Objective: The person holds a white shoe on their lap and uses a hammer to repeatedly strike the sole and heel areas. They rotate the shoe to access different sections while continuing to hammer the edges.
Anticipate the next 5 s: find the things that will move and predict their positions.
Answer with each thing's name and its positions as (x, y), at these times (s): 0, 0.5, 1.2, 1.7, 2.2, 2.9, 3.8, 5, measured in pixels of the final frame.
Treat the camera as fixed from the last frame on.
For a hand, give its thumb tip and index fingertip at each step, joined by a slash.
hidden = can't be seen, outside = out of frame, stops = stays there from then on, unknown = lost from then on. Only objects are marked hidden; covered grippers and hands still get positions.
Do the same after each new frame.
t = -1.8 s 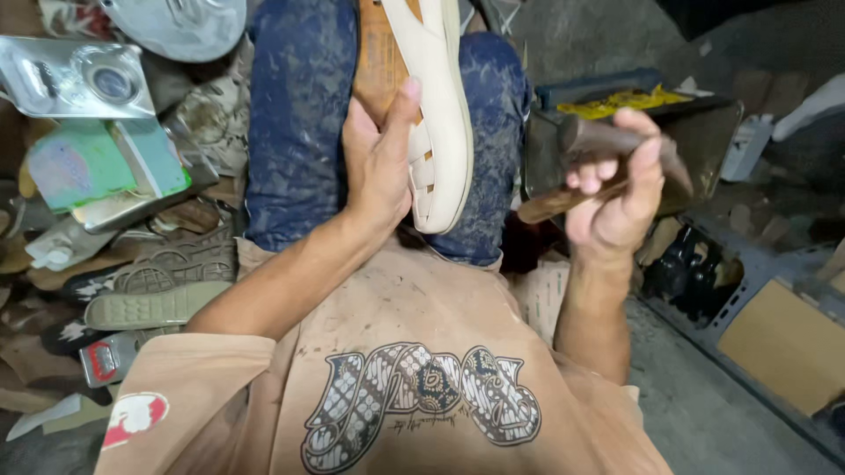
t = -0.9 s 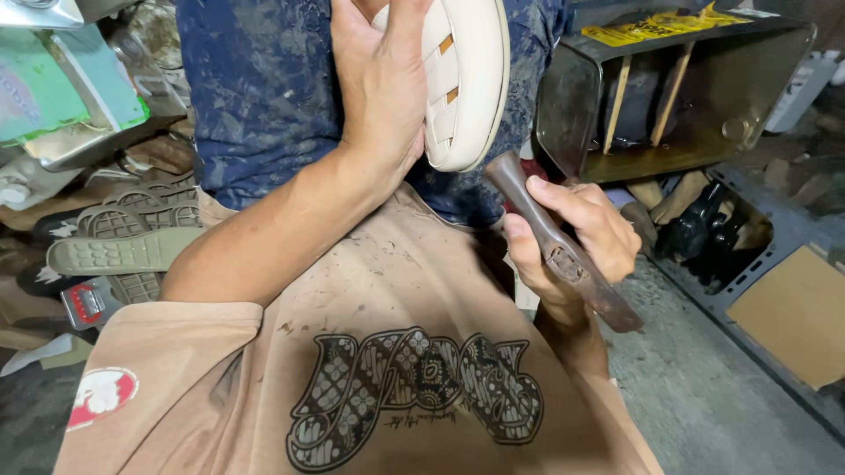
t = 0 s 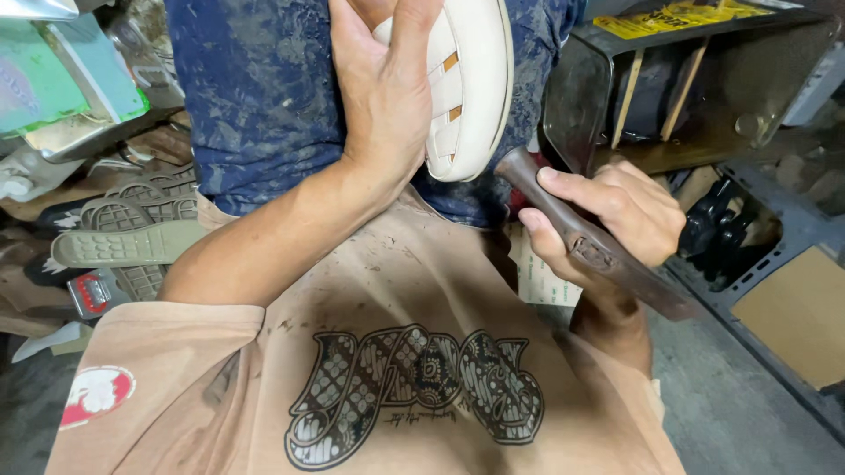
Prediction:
cobbler's hammer: (590, 247) (589, 239) (599, 224) (616, 201) (612, 207) (619, 192) (631, 176) (627, 154)
left hand: outside outside outside outside outside (442, 11)/outside (452, 14)/outside (452, 43)/outside
right hand: (524, 208)/(548, 174) (518, 195)/(535, 171) (531, 187)/(551, 157) (532, 163)/(542, 151) (546, 174)/(556, 142) (548, 170)/(558, 133) (545, 154)/(549, 123) (537, 130)/(551, 108)

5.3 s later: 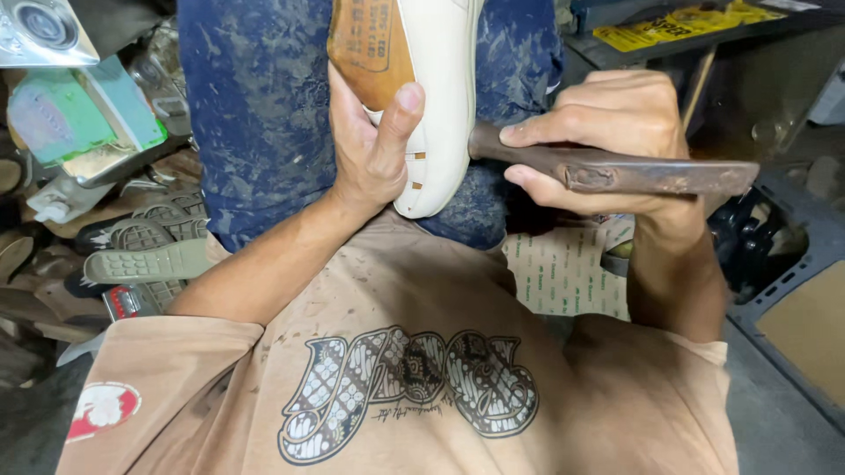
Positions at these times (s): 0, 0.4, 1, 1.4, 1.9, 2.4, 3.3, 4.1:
white shoe on wooden last: (420, 75) (420, 66) (427, 69) (431, 81) (434, 109) (435, 117) stops
cobbler's hammer: (594, 173) (587, 174) (600, 136) (612, 130) (559, 201) (565, 149) (563, 156) (570, 185)
left hand: (411, 93)/(369, 21) (409, 94)/(369, 23) (415, 100)/(377, 32) (416, 111)/(378, 34) (412, 60)/(402, 6) (412, 72)/(402, 18) (416, 84)/(398, 33) (433, 86)/(400, 5)
right hand: (502, 169)/(508, 140) (509, 154)/(514, 123) (502, 131)/(509, 106) (513, 129)/(518, 100) (504, 171)/(518, 148) (486, 141)/(495, 118) (500, 129)/(512, 114) (506, 137)/(526, 117)

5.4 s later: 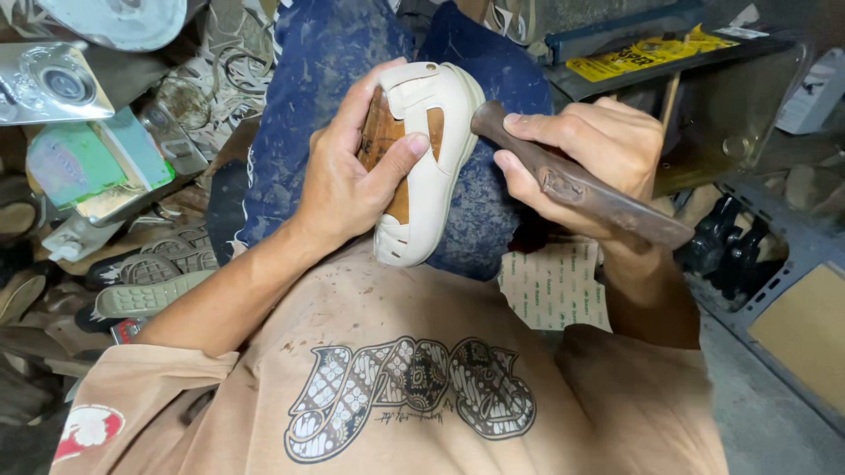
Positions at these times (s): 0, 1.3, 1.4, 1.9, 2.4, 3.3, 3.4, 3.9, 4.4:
white shoe on wooden last: (420, 158) (488, 137) (490, 131) (480, 146) (471, 145) (444, 129) (442, 130) (424, 113) (418, 108)
cobbler's hammer: (565, 182) (593, 262) (574, 261) (596, 270) (608, 256) (585, 270) (598, 242) (605, 237) (523, 275)
left hand: (422, 138)/(401, 68) (480, 81)/(476, 86) (476, 75)/(484, 78) (469, 126)/(470, 125) (468, 158)/(471, 149) (461, 174)/(466, 168) (457, 175)/(461, 167) (403, 84)/(412, 79) (400, 94)/(393, 82)
right hand: (497, 150)/(512, 128) (543, 209)/(567, 183) (531, 203)/(560, 182) (527, 228)/(547, 198) (521, 224)/(534, 203) (517, 226)/(529, 203) (511, 218)/(523, 197) (551, 212)/(556, 187) (478, 231)/(500, 212)

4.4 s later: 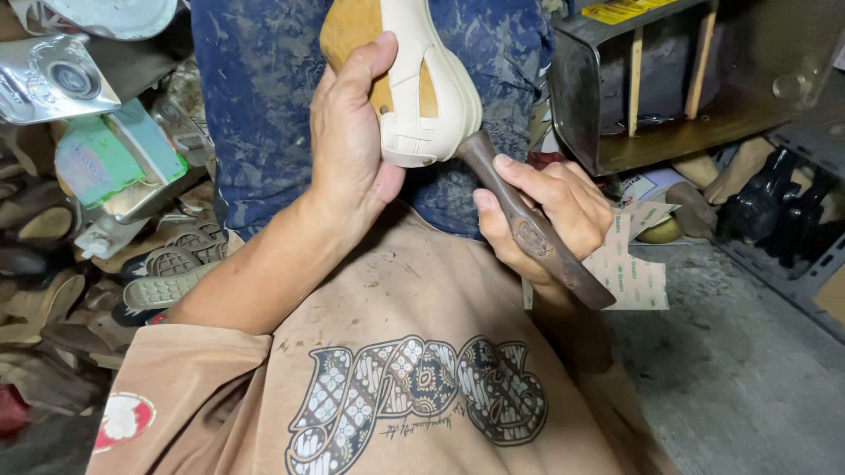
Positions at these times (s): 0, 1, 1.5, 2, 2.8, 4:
white shoe on wooden last: (409, 59) (399, 72) (398, 78) (401, 75) (407, 108) (423, 137)
cobbler's hammer: (533, 234) (530, 220) (538, 199) (529, 181) (624, 135) (577, 196)
left hand: (386, 43)/(381, 35) (389, 82)/(385, 53) (396, 98)/(383, 56) (398, 112)/(388, 59) (383, 150)/(381, 61) (390, 111)/(375, 63)
right hand: (481, 188)/(503, 163) (477, 180)/(491, 163) (473, 177)/(485, 150) (463, 162)/(472, 141) (534, 133)/(541, 107) (518, 174)/(525, 150)

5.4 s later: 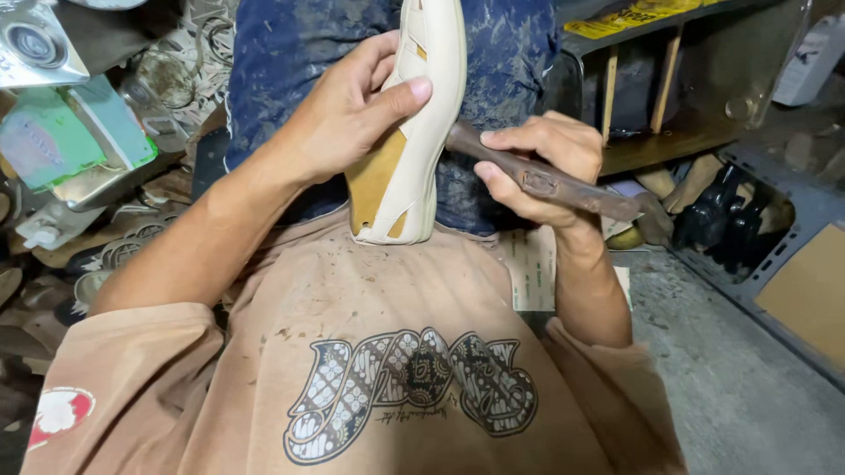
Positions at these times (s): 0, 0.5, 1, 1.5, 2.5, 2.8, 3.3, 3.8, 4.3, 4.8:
white shoe on wooden last: (412, 125) (412, 132) (412, 135) (414, 134) (419, 132) (419, 129) (421, 136) (436, 53) (431, 61) (430, 73)
cobbler's hammer: (541, 179) (537, 191) (551, 193) (575, 160) (601, 105) (601, 107) (621, 43) (607, 188) (583, 197) (641, 195)
left hand: (423, 90)/(431, 43) (429, 98)/(420, 24) (429, 119)/(427, 33) (430, 120)/(426, 31) (434, 129)/(424, 42) (434, 126)/(426, 39) (439, 132)/(429, 42) (482, 127)/outside (476, 114)/outside (492, 129)/(509, 0)
right hand: (479, 162)/(489, 142) (489, 164)/(493, 148) (494, 163)/(505, 139) (506, 136)/(517, 113) (516, 103)/(521, 88) (519, 104)/(524, 76) (524, 71)/(527, 45) (553, 150)/(567, 124) (537, 142)/(559, 124) (557, 164)/(573, 136)

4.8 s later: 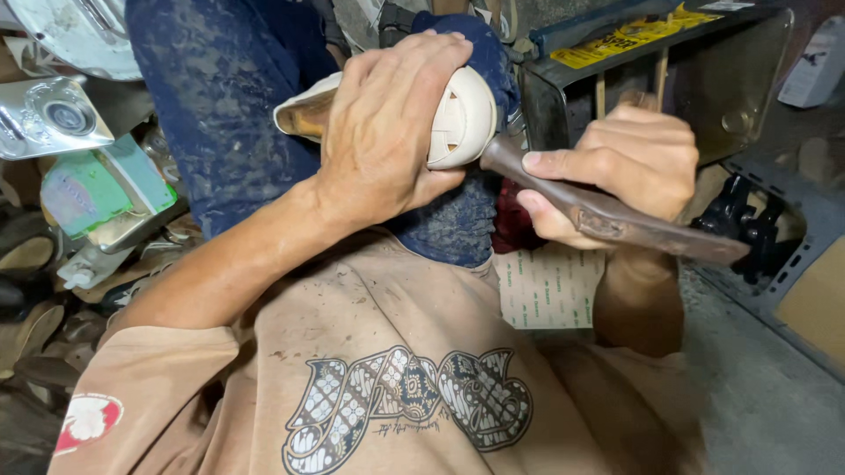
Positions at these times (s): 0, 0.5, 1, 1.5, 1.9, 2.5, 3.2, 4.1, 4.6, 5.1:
white shoe on wooden last: (403, 116) (398, 122) (394, 129) (383, 126) (384, 129) (379, 126) (377, 128) (381, 113) stops
cobbler's hammer: (597, 215) (573, 230) (602, 203) (577, 255) (579, 249) (601, 214) (657, 155) (533, 233) (533, 231) (537, 172)
left hand: (467, 159)/(464, 51) (463, 177)/(461, 67) (475, 167)/(460, 77) (471, 183)/(475, 105) (464, 178)/(475, 106) (453, 176)/(465, 101) (319, 149)/(344, 134) (381, 92)/(339, 63) (384, 115)/(328, 70) (386, 116)/(347, 74)
right hand: (518, 190)/(532, 164) (512, 193)/(530, 174) (510, 193)/(519, 166) (507, 236)/(516, 208) (512, 222)/(524, 197) (521, 196)/(528, 168) (591, 138)/(593, 109) (467, 219)/(473, 198) (471, 213)/(480, 193) (470, 168)/(472, 155)

